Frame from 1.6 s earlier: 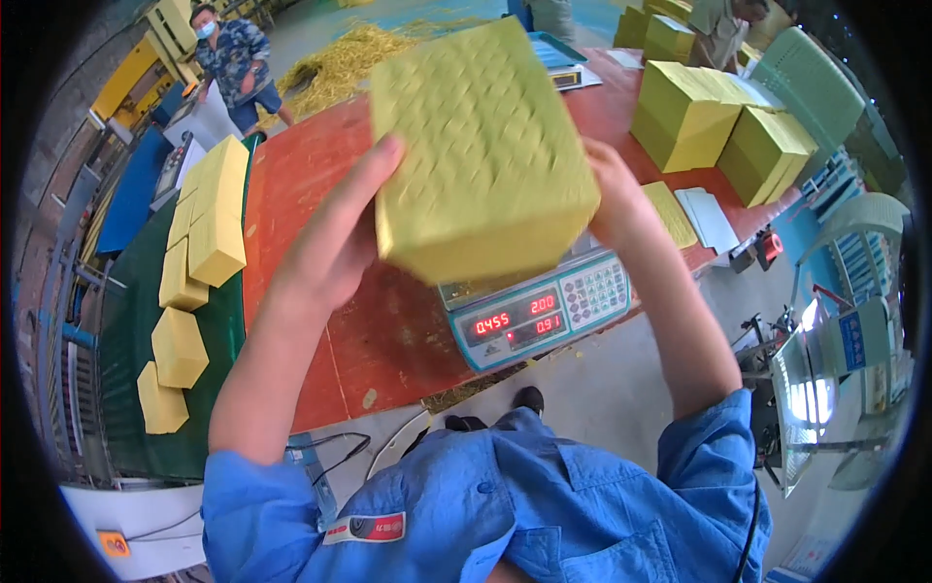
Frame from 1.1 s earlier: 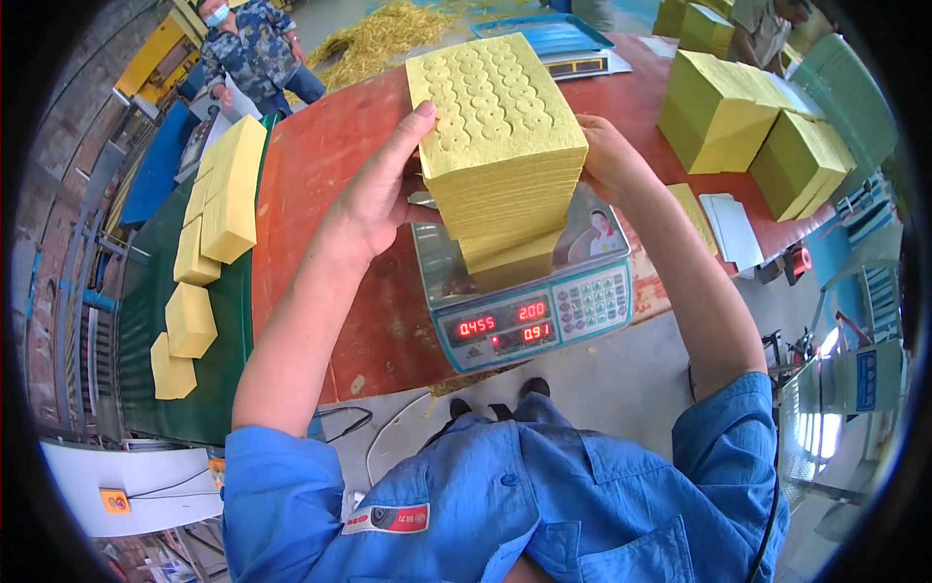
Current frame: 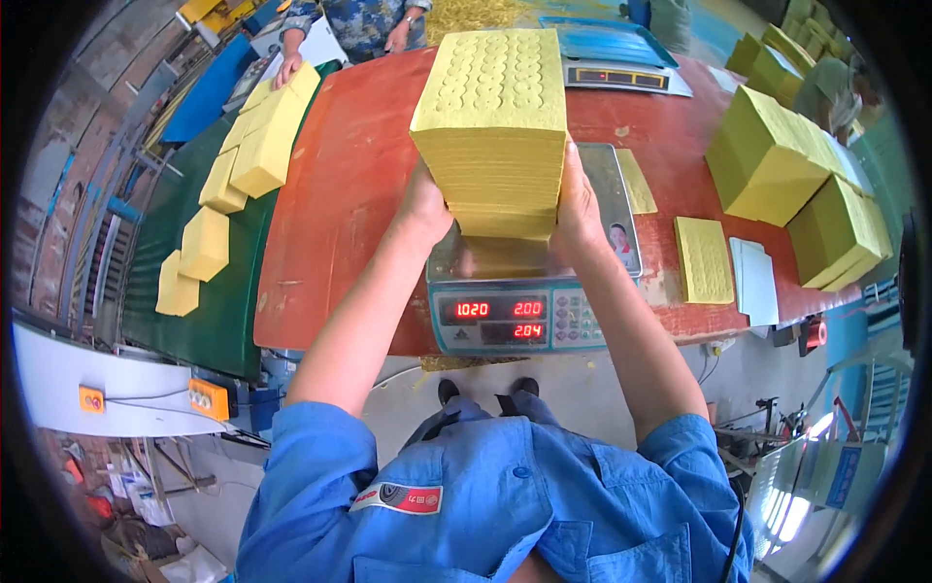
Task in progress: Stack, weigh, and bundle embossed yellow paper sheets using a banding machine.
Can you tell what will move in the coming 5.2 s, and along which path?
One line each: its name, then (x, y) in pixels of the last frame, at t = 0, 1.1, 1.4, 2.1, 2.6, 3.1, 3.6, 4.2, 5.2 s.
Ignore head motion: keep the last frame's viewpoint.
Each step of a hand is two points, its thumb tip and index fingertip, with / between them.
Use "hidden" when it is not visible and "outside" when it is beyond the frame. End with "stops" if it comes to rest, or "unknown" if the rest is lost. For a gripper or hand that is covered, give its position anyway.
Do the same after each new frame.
embossed yellow paper stack: (492, 120) (503, 125) (503, 125) (544, 167) (586, 183) (740, 229) (814, 225) (821, 224) (827, 233)
embossed yellow paper stack: (502, 216) (506, 206) (506, 206) (518, 271) (561, 280) (696, 308) (782, 275) (789, 277) (788, 256)
left hand: (446, 133)/(468, 127) (395, 297)/(440, 298) (386, 264)/(425, 265) (475, 200)/(493, 191) (495, 118)/(542, 136) (672, 188)/(687, 208) (810, 212)/(802, 220) (815, 218)/(801, 223) (725, 289)/(726, 269)
right hand: (572, 146)/(550, 129) (631, 316)/(595, 281) (616, 304)/(588, 274) (596, 250)/(591, 226) (612, 288)/(593, 280) (735, 305)/(702, 281) (806, 275)/(788, 262) (793, 291)/(780, 291) (729, 291)/(722, 288)

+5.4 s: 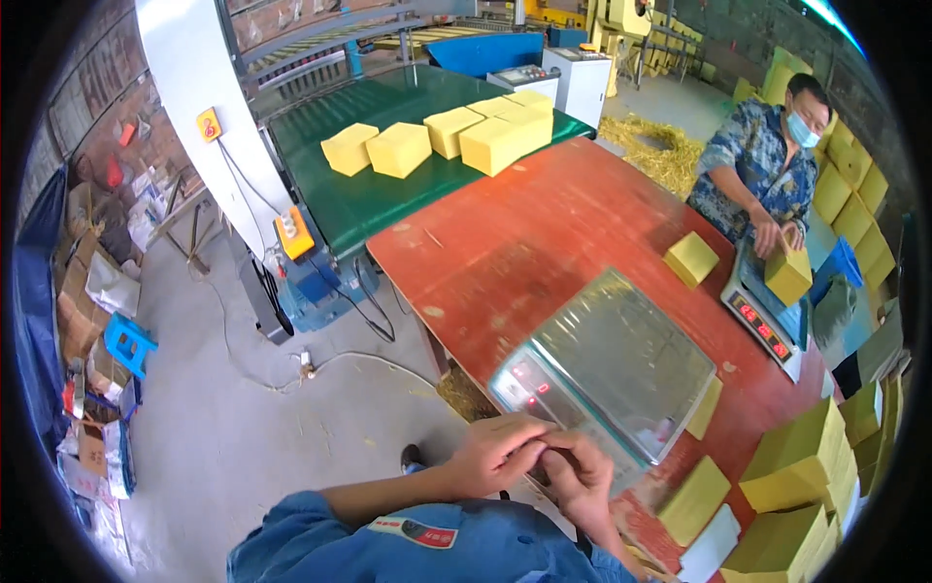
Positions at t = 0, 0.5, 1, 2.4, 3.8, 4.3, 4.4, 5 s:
embossed yellow paper stack: (492, 146) (492, 146) (492, 146) (489, 154) (469, 297) (463, 283) (460, 280) (581, 250)
left hand: (543, 449)/(551, 434) (363, 208)/(371, 200) (427, 122)/(435, 122) (473, 142)/(477, 153) (451, 278)/(470, 279) (454, 291)/(476, 252) (438, 311)/(468, 269) (556, 283)/(590, 262)
right hand: (546, 455)/(543, 445) (367, 214)/(365, 205) (442, 124)/(440, 125) (495, 156)/(509, 170) (464, 345)/(482, 344) (441, 352)/(438, 346) (443, 359)/(441, 352) (492, 326)/(488, 317)

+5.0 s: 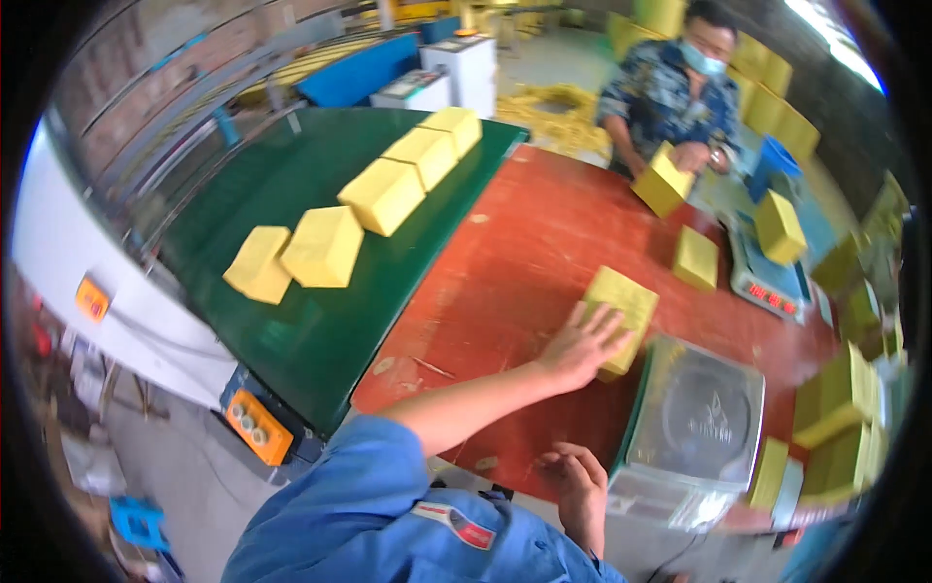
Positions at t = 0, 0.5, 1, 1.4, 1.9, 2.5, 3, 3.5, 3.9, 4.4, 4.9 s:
embossed yellow paper stack: (616, 321) (651, 279) (646, 271) stops
embossed yellow paper stack: (259, 264) (259, 264) (259, 264) (259, 264) (279, 266) (297, 302) (313, 341) (483, 447) (536, 474) (596, 471) (707, 431)
embossed yellow paper stack: (323, 246) (323, 246) (323, 246) (323, 246) (330, 255) (339, 252) (338, 261) stops
left hand: (596, 362)/(631, 331) (641, 314)/(665, 287) (619, 353)/(633, 303) (323, 341)/(305, 302) (263, 240)/(254, 232) (280, 283)/(266, 272) (299, 326)/(274, 322) (471, 432)/(461, 385) (529, 464)/(559, 435) (526, 453)/(548, 434) (646, 430)/(667, 414)
right hand: (569, 457)/(557, 448) (599, 434)/(583, 426) (548, 439)/(533, 434) (391, 407)/(377, 407) (302, 245)/(305, 223) (312, 255)/(314, 242) (338, 346)/(346, 333) (505, 500)/(496, 488) (526, 526)/(524, 492) (643, 497)/(656, 472) (710, 486)/(725, 456)

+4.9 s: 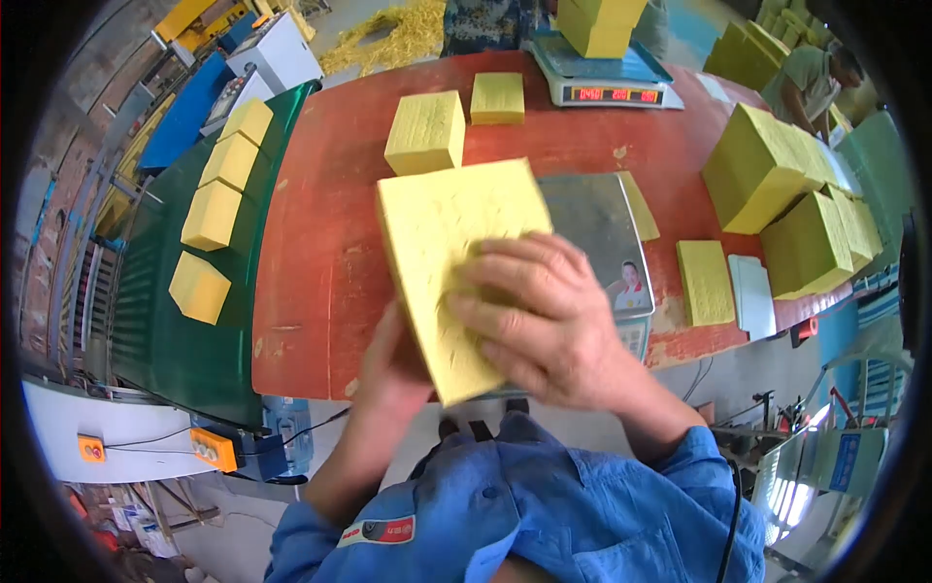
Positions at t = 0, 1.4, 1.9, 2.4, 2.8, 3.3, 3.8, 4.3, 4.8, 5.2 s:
embossed yellow paper stack: (466, 274) (535, 226) stops
embossed yellow paper stack: (200, 287) (201, 282) (241, 280) (297, 325) (382, 346) (388, 379) (378, 400) (392, 291) (519, 143) (522, 143)
left hand: (386, 302)/(439, 272) (200, 291)/(190, 280) (213, 301)/(201, 280) (246, 325)/(254, 297) (346, 322)/(346, 261) (341, 406)/(346, 386) (328, 419)/(357, 405) (297, 366)/(340, 322) (479, 128)/(489, 140) (481, 130)/(486, 147)
right hand: (494, 345)/(469, 301) (172, 286)/(168, 278) (199, 271)/(211, 268) (286, 297)/(310, 300) (412, 373)/(418, 370) (375, 382)/(382, 335) (387, 401)/(405, 369) (458, 341)/(471, 289) (601, 171)/(576, 170) (602, 178)/(578, 182)

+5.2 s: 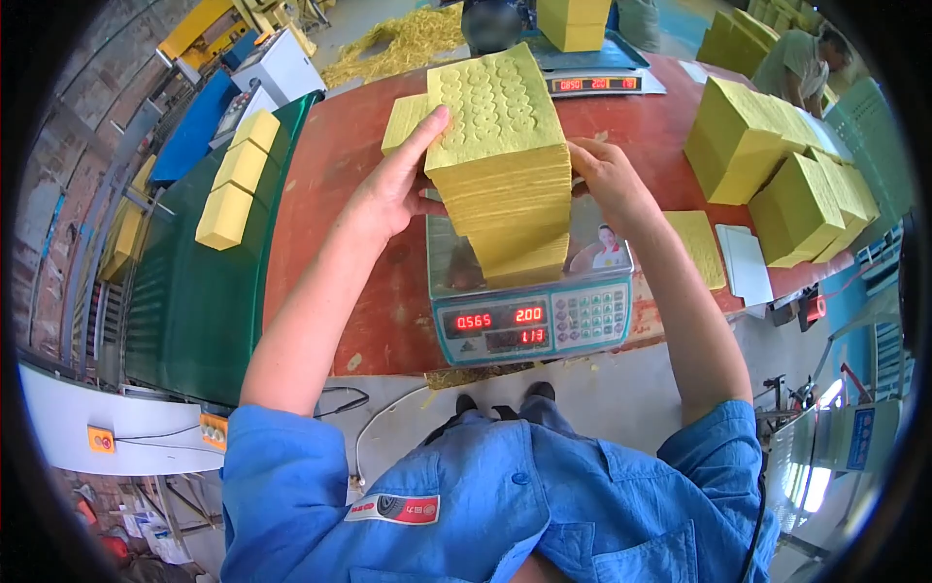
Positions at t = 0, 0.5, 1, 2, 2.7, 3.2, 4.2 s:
embossed yellow paper stack: (518, 248) (518, 248) (517, 247) (516, 241) (516, 241) (513, 248) (530, 270)
embossed yellow paper stack: (498, 131) (507, 132) (502, 143) (498, 151) (498, 151) (497, 153) (468, 199)
left hand: (441, 109)/(457, 130) (436, 122)/(458, 146) (437, 156)/(463, 149) (352, 320)/(391, 279) (369, 161)/(391, 137) (452, 121)/(478, 131) (450, 161)/(477, 174)
right hand: (559, 145)/(542, 153) (568, 143)/(549, 145) (585, 153)/(551, 139) (693, 294)/(641, 252) (636, 221)/(603, 196) (570, 168)/(554, 145) (563, 299)/(542, 294)

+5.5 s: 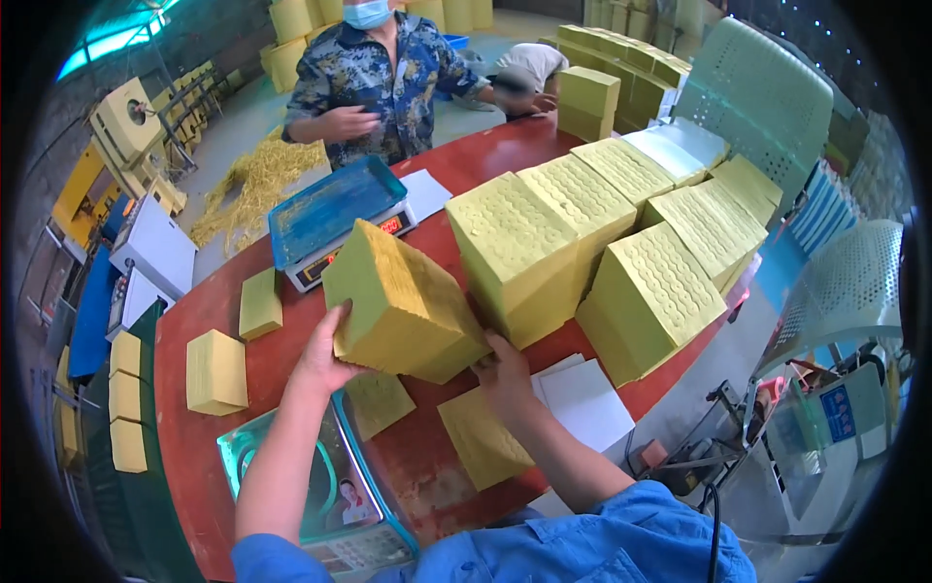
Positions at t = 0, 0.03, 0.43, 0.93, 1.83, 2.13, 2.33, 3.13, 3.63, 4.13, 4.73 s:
embossed yellow paper stack: (382, 296) (383, 295) (436, 265) (432, 276) stops
embossed yellow paper stack: (128, 446) (128, 446) (128, 446) (128, 446) (128, 446) (128, 446) (128, 446) (128, 446) (128, 446) (139, 442) (156, 471)
embossed yellow paper stack: (125, 398) (125, 398) (125, 398) (125, 398) (125, 398) (125, 398) (125, 398) (125, 398) (125, 398) (134, 385) (163, 406)
left hand: (338, 299)/(366, 301) (339, 297)/(368, 299) (415, 280)/(420, 285) (398, 306)/(380, 303) (430, 384)/(402, 333) (257, 551)/(270, 551) outside outside (112, 469)/(103, 461) (127, 433)/(120, 428) (145, 467)/(134, 453)
right hand: (489, 332)/(484, 323) (494, 335)/(490, 325) (512, 374)/(525, 327) (526, 367)/(534, 316) (521, 371)/(506, 338) (352, 499)/(342, 496) (268, 566)/(265, 567) (181, 569)/(177, 570) (117, 456)/(105, 442) (112, 383)/(116, 365) (139, 412)/(146, 389)

